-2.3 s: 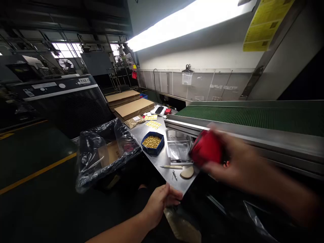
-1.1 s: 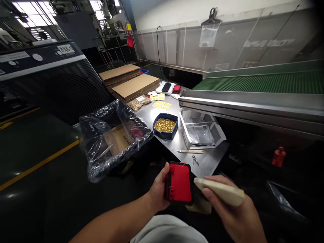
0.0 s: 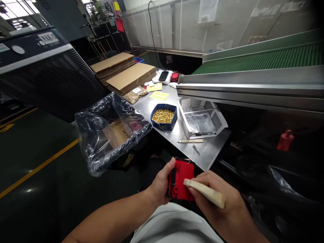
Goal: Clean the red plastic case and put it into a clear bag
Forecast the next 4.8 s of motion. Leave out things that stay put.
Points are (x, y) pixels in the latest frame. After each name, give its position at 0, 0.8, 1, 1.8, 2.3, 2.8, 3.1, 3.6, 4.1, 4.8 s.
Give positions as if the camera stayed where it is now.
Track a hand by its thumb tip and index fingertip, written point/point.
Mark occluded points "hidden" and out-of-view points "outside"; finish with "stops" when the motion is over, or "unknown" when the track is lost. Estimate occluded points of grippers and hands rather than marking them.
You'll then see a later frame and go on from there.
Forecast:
red and black plastic case: (182, 180) (185, 183) (185, 186) (180, 174) (180, 180) (175, 178) (171, 176) (178, 185) (178, 188) (181, 189)
beige half-moon scraper: (205, 192) (209, 150) (210, 146) stops
metal nail clipper: (196, 150) (196, 150) (196, 150) (196, 150) (196, 150) (194, 150) (194, 156) (209, 160) (209, 176) (214, 177)
left hand: (174, 157)/(190, 168) (173, 157)/(195, 167) (174, 163)/(190, 164) (190, 209)/(180, 153) (190, 218)/(180, 158) (158, 162)/(175, 154) (153, 158)/(177, 154) (190, 233)/(188, 161) (189, 230)/(189, 165) (187, 223)/(191, 170)

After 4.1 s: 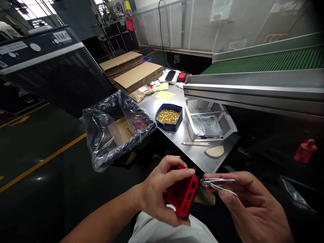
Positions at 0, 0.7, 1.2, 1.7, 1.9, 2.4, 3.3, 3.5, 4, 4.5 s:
red and black plastic case: (182, 194) (185, 195) (184, 195) (183, 193) (182, 193) (171, 191) (167, 205) (167, 203) (167, 206) (172, 197)
metal nail clipper: (217, 184) (222, 186) (216, 188) (222, 186) (216, 187) (210, 166) (216, 179) (219, 174) (217, 183) (178, 193)
left hand: (192, 241)/(195, 171) (190, 233)/(198, 176) (187, 230)/(197, 177) (186, 230)/(196, 174) (186, 229)/(196, 173) (178, 224)/(182, 174) (174, 186)/(173, 187) (173, 189)/(172, 186) (174, 192)/(176, 188) (158, 164)/(179, 172)
right hand: (219, 189)/(220, 178) (225, 190)/(226, 180) (220, 201)/(219, 184) (224, 192)/(226, 183) (221, 192)/(222, 183) (208, 169)/(213, 161) (213, 179)/(218, 178) (219, 179)/(223, 176) (215, 182)/(218, 181) (179, 198)/(177, 197)

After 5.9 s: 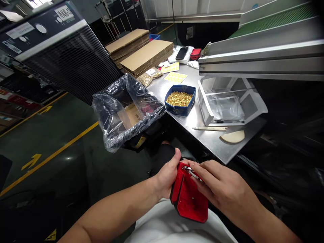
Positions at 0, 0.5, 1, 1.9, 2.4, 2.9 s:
red and black plastic case: (189, 193) (190, 195) (194, 180) (211, 185) (215, 177) (222, 182)
metal nail clipper: (191, 171) (198, 168) (200, 185) (219, 158) (245, 159) (266, 161)
left hand: (176, 150)/(201, 165) (177, 149)/(203, 168) (173, 148)/(197, 160) (218, 207)/(211, 165) (208, 187)/(201, 167) (218, 199)/(206, 175)
right hand: (197, 178)/(189, 165) (206, 177)/(197, 163) (204, 190)/(203, 180) (225, 157)/(215, 162) (253, 162)/(235, 160) (275, 169)/(251, 165)

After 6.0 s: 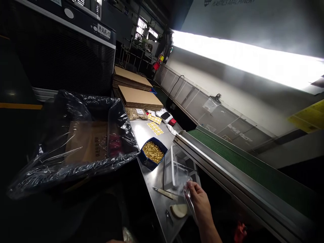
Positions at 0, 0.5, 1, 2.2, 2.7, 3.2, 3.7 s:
red and black plastic case: hidden hidden outside outside outside outside (132, 241)

